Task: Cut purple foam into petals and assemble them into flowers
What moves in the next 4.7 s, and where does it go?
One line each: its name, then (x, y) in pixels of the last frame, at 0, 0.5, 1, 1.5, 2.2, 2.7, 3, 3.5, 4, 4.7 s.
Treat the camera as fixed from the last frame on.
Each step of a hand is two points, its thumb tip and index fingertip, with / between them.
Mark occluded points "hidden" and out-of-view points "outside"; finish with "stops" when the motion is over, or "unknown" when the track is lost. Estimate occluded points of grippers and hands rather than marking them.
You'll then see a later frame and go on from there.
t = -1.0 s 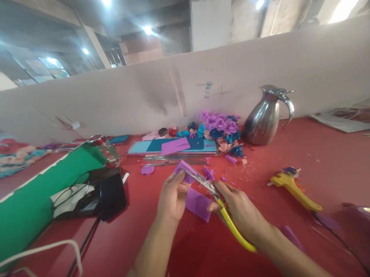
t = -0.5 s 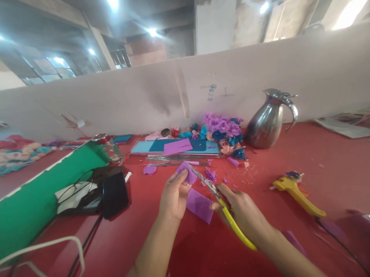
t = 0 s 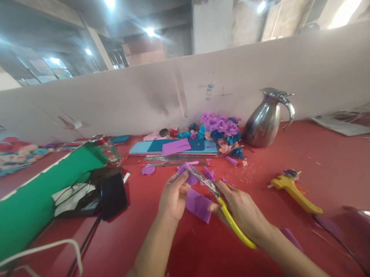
yellow and orange handled scissors: (220, 199) (219, 202) (223, 197) (216, 195) stops
small folded purple foam stack: (188, 174) (189, 175) (178, 171) stops
left hand: (189, 172)/(187, 173) (189, 172)/(188, 172) (177, 169)/(173, 168) (178, 170)/(174, 166) (177, 171)/(174, 169) (176, 171)/(172, 170) (177, 171)/(174, 170) stops
right hand: (215, 203)/(217, 197) (214, 203)/(217, 204) (216, 200)/(217, 188) (216, 202)/(214, 189) (214, 201)/(214, 188) (213, 199)/(215, 188) (214, 198)/(215, 186) (213, 198)/(215, 185) (213, 199)/(214, 187) (213, 201)/(215, 194)

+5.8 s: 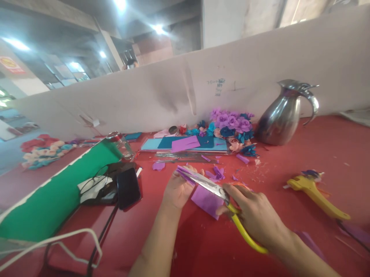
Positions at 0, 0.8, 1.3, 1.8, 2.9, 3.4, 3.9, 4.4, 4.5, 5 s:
yellow and orange handled scissors: (227, 199) (229, 194) (229, 198) (236, 186) (272, 195) stops
small folded purple foam stack: (186, 175) (192, 173) (193, 173) (193, 174) (213, 181) (215, 186) (217, 187) (220, 188) (219, 188) (225, 192)
left hand: (187, 175)/(182, 176) (193, 174)/(187, 171) (194, 174)/(190, 171) (194, 176)/(190, 175) (213, 182)/(213, 178) (215, 184)/(215, 186) (217, 185)/(215, 187) (219, 186)/(216, 186) (219, 187)/(217, 186) (225, 193)/(222, 188)
right hand: (224, 203)/(224, 195) (224, 197)/(227, 187) (223, 198)/(226, 193) (238, 188)/(239, 182) (219, 186)/(220, 186) (223, 189)/(219, 189) (225, 188)/(222, 189) (226, 185)/(226, 189) (226, 185)/(226, 189) (230, 180)/(226, 181)

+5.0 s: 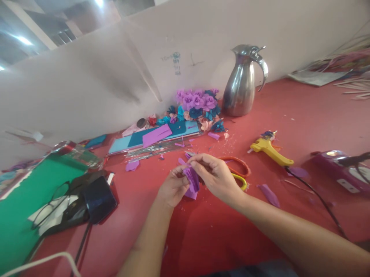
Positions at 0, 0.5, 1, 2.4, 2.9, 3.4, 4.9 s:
small folded purple foam stack: (191, 177) (185, 177) (181, 178) (189, 165) (187, 165) (186, 164) (182, 174)
left hand: (191, 179)/(190, 173) (185, 176)/(186, 174) (184, 176)/(182, 176) (188, 166)/(188, 167) (187, 166)/(187, 166) (184, 166)/(183, 165) (186, 175)/(185, 173)
right hand: (193, 164)/(190, 166) (187, 176)/(191, 177) (186, 180)/(188, 181) (192, 170)/(192, 170) (191, 166)/(192, 169) (191, 164)/(193, 163) (185, 176)/(184, 182)

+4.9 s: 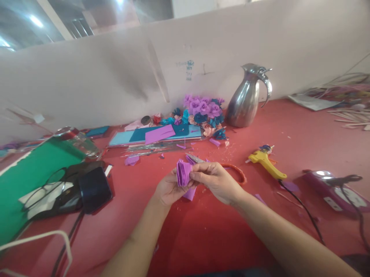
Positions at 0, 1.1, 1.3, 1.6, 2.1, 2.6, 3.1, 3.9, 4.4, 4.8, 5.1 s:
small folded purple foam stack: (184, 173) (191, 171) (193, 165) (190, 163) (188, 162) (187, 162) (191, 161) (192, 162) (190, 163) (148, 160) (141, 164)
left hand: (187, 175)/(186, 173) (194, 171)/(193, 167) (190, 164)/(193, 162) (192, 167)/(192, 163) (190, 166)/(191, 163) (189, 165)/(188, 162) (186, 166)/(187, 163) (190, 167)/(190, 165) (193, 169)/(192, 167) (153, 162)/(152, 157) (139, 166)/(136, 163)
right hand: (190, 174)/(187, 180) (193, 170)/(195, 168) (196, 163)/(198, 163) (196, 161)/(196, 163) (195, 162)/(198, 165) (192, 165)/(197, 166) (194, 163)/(195, 165) (196, 163)/(200, 167) (193, 169)/(199, 168) (195, 172)/(197, 168) (181, 173)/(177, 174)

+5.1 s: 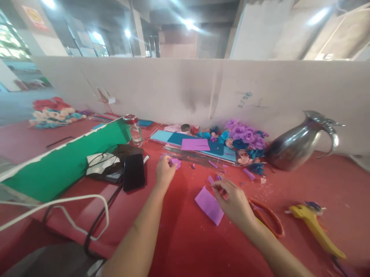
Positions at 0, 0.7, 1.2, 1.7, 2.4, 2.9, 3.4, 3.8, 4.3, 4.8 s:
purple foam rectangle: (209, 205) (209, 205) (209, 205) (209, 205) (209, 205) (217, 205) (218, 203) (214, 209) (214, 212) (213, 212)
left hand: (173, 165)/(172, 161) (174, 170)/(179, 168) (175, 167)/(180, 165) (163, 165)/(163, 159) (177, 165)/(178, 165) (213, 205)/(214, 202) (185, 176)/(184, 177) unknown
right hand: (215, 189)/(211, 188) (193, 160)/(191, 161) (192, 162)/(189, 162) (214, 174)/(210, 173) (235, 199)/(231, 200) (221, 210)/(219, 200) (224, 207)/(220, 201) (222, 212)/(219, 214) stops

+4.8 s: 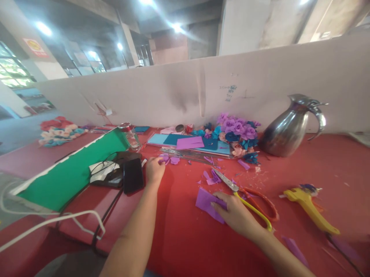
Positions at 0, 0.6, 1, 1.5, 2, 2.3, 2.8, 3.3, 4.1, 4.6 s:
purple foam rectangle: (210, 205) (211, 198) (213, 198) (217, 190) (211, 188) (210, 184) (215, 184) stops
left hand: (162, 162)/(163, 159) (161, 159)/(162, 157) (163, 161)/(164, 160) (198, 168)/(198, 167) (208, 187)/(208, 182) (212, 186)/(214, 179) (217, 191)/(219, 181) (218, 195)/(225, 184) (220, 192)/(219, 188) (219, 190)/(220, 187)
right hand: (216, 204)/(212, 207) (214, 199)/(213, 202) (213, 197)/(211, 198) (217, 190)/(215, 189) (228, 193)/(218, 178) (221, 193)/(213, 189) (221, 184)/(219, 188) (225, 184)/(225, 190) (221, 187)/(220, 190) (221, 185)/(218, 185)

